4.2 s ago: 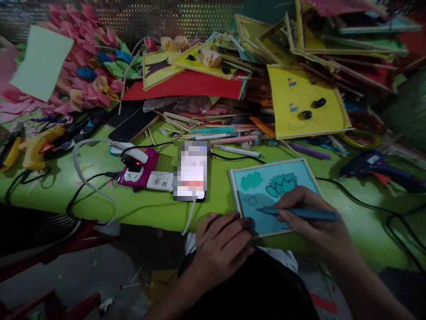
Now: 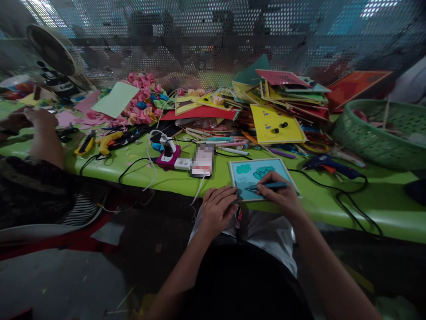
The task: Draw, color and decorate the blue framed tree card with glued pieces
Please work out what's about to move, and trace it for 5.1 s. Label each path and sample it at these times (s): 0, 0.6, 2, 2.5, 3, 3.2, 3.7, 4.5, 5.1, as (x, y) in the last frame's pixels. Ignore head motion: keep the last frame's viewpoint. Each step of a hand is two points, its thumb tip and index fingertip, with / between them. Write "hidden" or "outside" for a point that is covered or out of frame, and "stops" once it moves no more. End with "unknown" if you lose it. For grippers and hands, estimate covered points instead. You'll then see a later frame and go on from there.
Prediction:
blue framed tree card: (262, 180) (261, 179) (261, 180) (261, 179) (261, 180) (260, 180) (268, 185) (270, 195) (282, 175)
blue marker: (268, 186) (273, 181) (273, 184) (273, 184) (274, 183) (287, 183) (294, 219) (296, 230) (331, 210)
left hand: (235, 205)/(239, 198) (235, 205)/(240, 198) (235, 205)/(239, 198) (234, 205)/(239, 198) (235, 204)/(239, 199) (234, 204)/(239, 198) (231, 206)/(236, 202) (243, 209)/(240, 215) (245, 192)/(243, 196)
right hand: (257, 185)/(262, 186) (260, 178)/(266, 182) (262, 180)/(268, 185) (262, 182)/(268, 186) (264, 179)/(268, 183) (276, 177)/(272, 176) (278, 211)/(277, 202) (283, 219)/(281, 215) (324, 207)/(309, 192)

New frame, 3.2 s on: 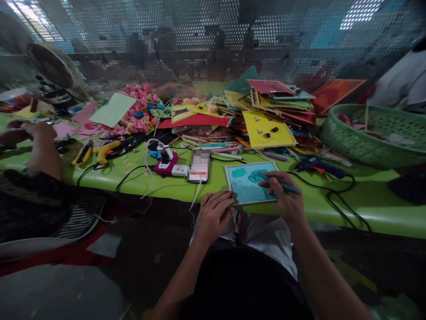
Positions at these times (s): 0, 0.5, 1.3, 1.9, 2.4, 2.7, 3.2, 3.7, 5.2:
blue framed tree card: (254, 183) (262, 188) (264, 197) (274, 178) (261, 186) (257, 186) (255, 182) stops
blue marker: (280, 185) (289, 219) (291, 230) (321, 209) (278, 188) (270, 183) (264, 184) (264, 185) (276, 178)
left hand: (231, 208)/(235, 201) (228, 210)/(233, 206) (240, 212)/(237, 219) (240, 195)/(239, 200) (235, 203)/(232, 204) (233, 206)/(236, 200) (234, 203)/(237, 200) stops
right hand: (269, 179)/(266, 178) (273, 213)/(272, 203) (278, 221)/(276, 216) (314, 206)/(299, 193) (265, 185)/(261, 184) (254, 182)/(260, 183) (249, 183)/(256, 186) (249, 185)/(254, 187) (262, 177)/(268, 178)

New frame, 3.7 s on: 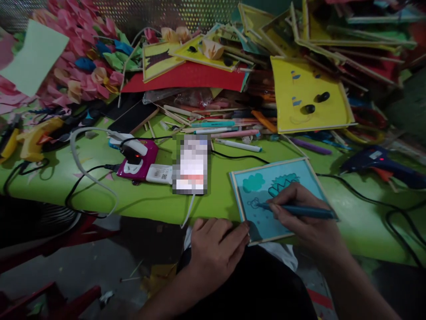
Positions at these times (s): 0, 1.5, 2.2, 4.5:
blue framed tree card: (280, 201) (278, 200) (293, 199) (301, 205)
blue marker: (298, 211) (333, 213) (382, 226) (401, 237)
left hand: (244, 234)/(249, 226) (244, 232)/(247, 227) (252, 236)/(247, 216) (247, 170)/(246, 171)
right hand: (271, 205)/(278, 208) (302, 204)/(311, 205) (348, 209)/(347, 205) (386, 230)/(359, 212)

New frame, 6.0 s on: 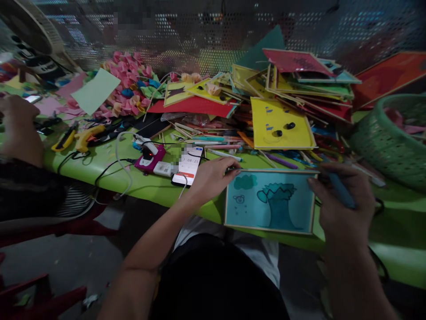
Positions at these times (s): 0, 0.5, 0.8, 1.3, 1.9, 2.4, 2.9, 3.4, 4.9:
blue framed tree card: (271, 201) (265, 204) stops
blue marker: (338, 188) (337, 186) (337, 184) (342, 186) (334, 186) (286, 174) (272, 179) (262, 183) (245, 191)
left hand: (238, 171)/(238, 170) (236, 173)/(235, 174) (234, 170)/(236, 168) (224, 169)/(234, 163) (240, 168)/(235, 163) (243, 171)/(239, 169) (245, 174)/(243, 172) (245, 175)/(244, 175) (235, 176)/(240, 183)
right hand: (306, 180)/(326, 166) (311, 178)/(326, 166) (315, 177)/(323, 164) (329, 176)/(324, 165) (321, 179)/(321, 174) (273, 169)/(275, 170) (265, 179)/(264, 176) (276, 169)/(267, 188) (258, 191)/(253, 198)

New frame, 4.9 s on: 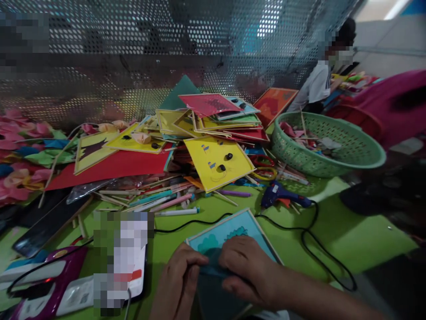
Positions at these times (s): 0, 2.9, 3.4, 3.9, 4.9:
blue marker: (216, 269) (207, 207) stops
blue marker: hidden (190, 180) (186, 181) (192, 182) (230, 242)
right hand: (227, 292)/(227, 279) (202, 181)/(201, 179) (191, 176)/(191, 175) (199, 182)/(200, 180) (226, 252)/(220, 241)

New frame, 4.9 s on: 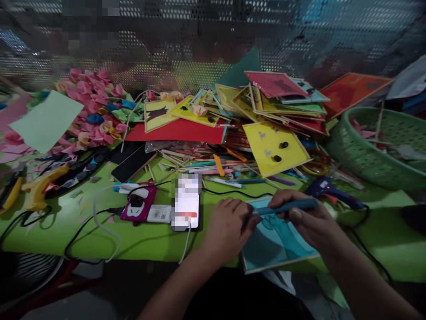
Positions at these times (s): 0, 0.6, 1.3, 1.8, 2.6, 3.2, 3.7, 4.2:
blue marker: (285, 207) (308, 188) (288, 203) (285, 208) (281, 210) (228, 157) hidden hidden
left hand: (259, 216)/(252, 216) (255, 212)/(246, 222) (252, 214)/(249, 216) (253, 216)/(251, 214) (259, 224)/(256, 208) (258, 228)/(258, 201) (260, 235)/(261, 206) (263, 238)/(262, 204)
right hand: (288, 211)/(273, 205) (319, 174)/(307, 186) (288, 198)/(280, 201) (283, 204)/(272, 205) (286, 196)/(278, 206) (225, 159)/(221, 156) (226, 168)/(226, 156) (228, 164)/(226, 152)

